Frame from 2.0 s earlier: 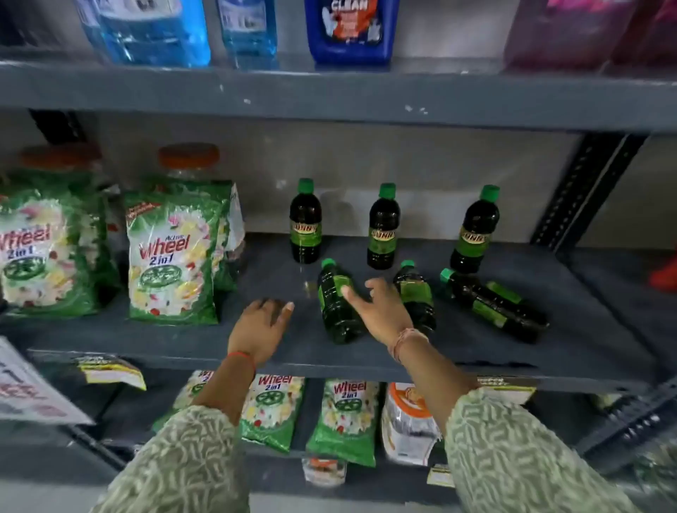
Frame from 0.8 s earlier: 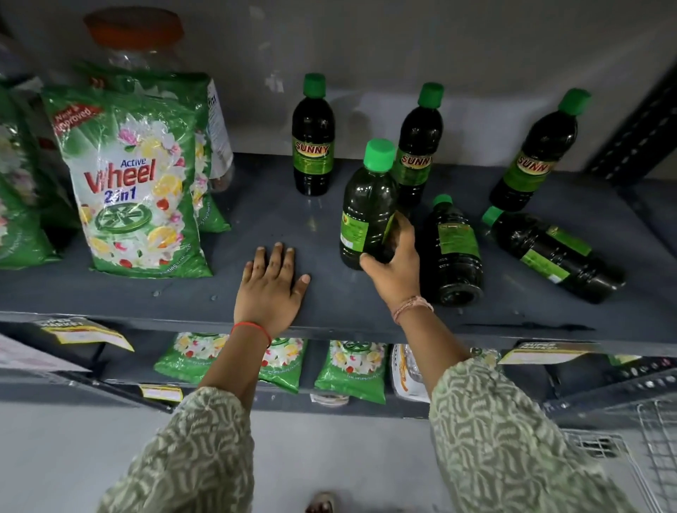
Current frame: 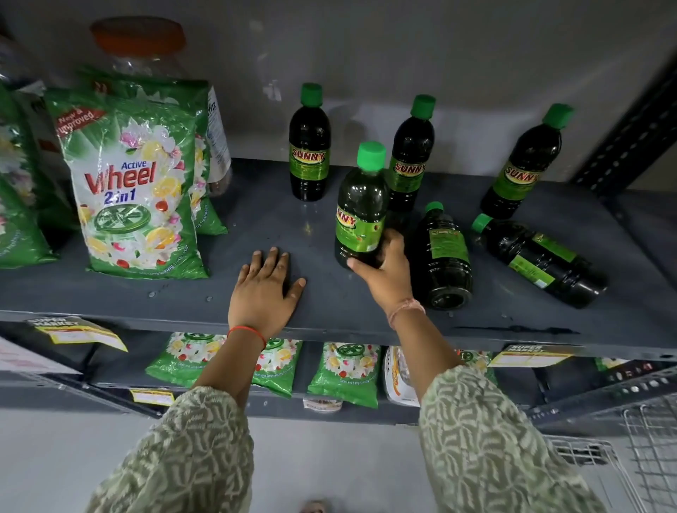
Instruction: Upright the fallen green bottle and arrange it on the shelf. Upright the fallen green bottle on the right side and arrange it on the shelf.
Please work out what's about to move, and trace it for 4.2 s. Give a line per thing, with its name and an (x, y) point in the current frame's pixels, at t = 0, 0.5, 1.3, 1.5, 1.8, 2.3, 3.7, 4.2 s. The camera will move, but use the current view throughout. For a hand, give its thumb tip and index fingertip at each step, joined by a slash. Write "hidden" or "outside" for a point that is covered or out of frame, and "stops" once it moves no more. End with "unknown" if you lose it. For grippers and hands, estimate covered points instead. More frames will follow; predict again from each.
dark Sunny bottle with green cap: (361, 208) (363, 214) (365, 259) (365, 260) stops
dark Sunny bottle with green cap: (444, 257) (444, 257) (444, 257) (444, 257) (442, 255) (431, 213) (425, 219) (425, 219)
right hand: (348, 261)/(376, 231) (351, 265)/(373, 231) (340, 316)/(380, 289) (340, 319)/(381, 288) (433, 242)/(487, 240) (403, 245)/(453, 232) (425, 274)/(440, 246) (416, 269)/(435, 244)

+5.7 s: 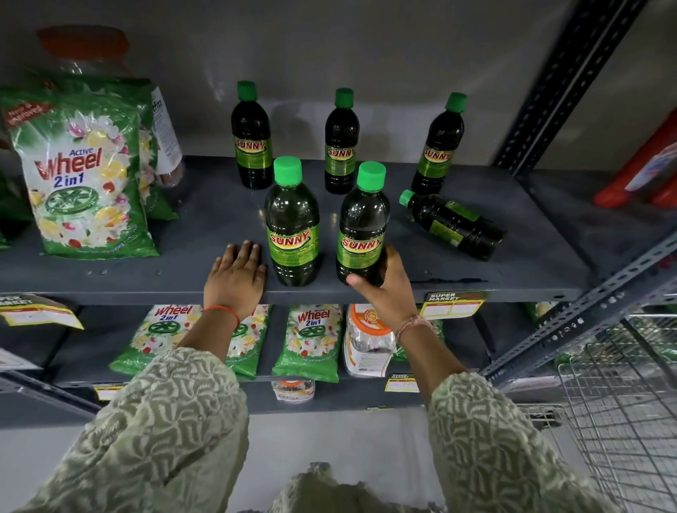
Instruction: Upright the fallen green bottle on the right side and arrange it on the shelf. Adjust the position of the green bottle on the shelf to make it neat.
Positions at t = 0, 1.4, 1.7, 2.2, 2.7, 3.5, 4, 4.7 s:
dark Sunny bottle with green cap: (453, 224) (431, 188) (425, 193) (424, 193) (424, 197) (431, 234) (431, 232) (488, 232)
left hand: (260, 264)/(254, 241) (263, 267)/(254, 240) (263, 266)/(254, 241) (261, 265)/(255, 238) (261, 265)/(255, 238) (249, 257)/(244, 247) (381, 282)/(334, 248) (378, 280)/(350, 256)
right hand: (346, 276)/(371, 247) (391, 225)/(441, 205) (409, 239)/(427, 214) (408, 242)/(435, 219) (398, 241)/(425, 230) (396, 283)/(438, 263) (396, 280)/(435, 249) (448, 277)/(483, 254)

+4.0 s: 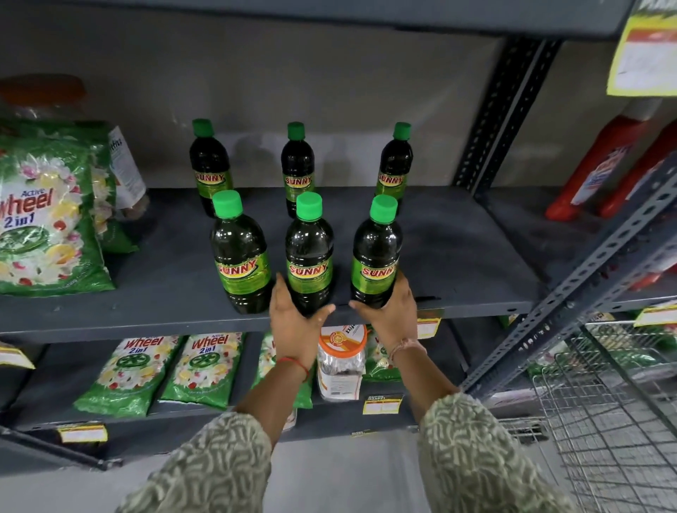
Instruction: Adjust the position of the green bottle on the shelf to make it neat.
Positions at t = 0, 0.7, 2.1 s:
dark Sunny bottle with green cap: (240, 257) (240, 257) (171, 258)
dark Sunny bottle with green cap: (377, 254) (433, 251) (434, 252)
left hand: (333, 305)/(287, 273) (332, 302)/(305, 280) (215, 302)/(171, 285)
right hand: (349, 302)/(387, 269) (401, 296)/(435, 272) (292, 304)/(320, 278)

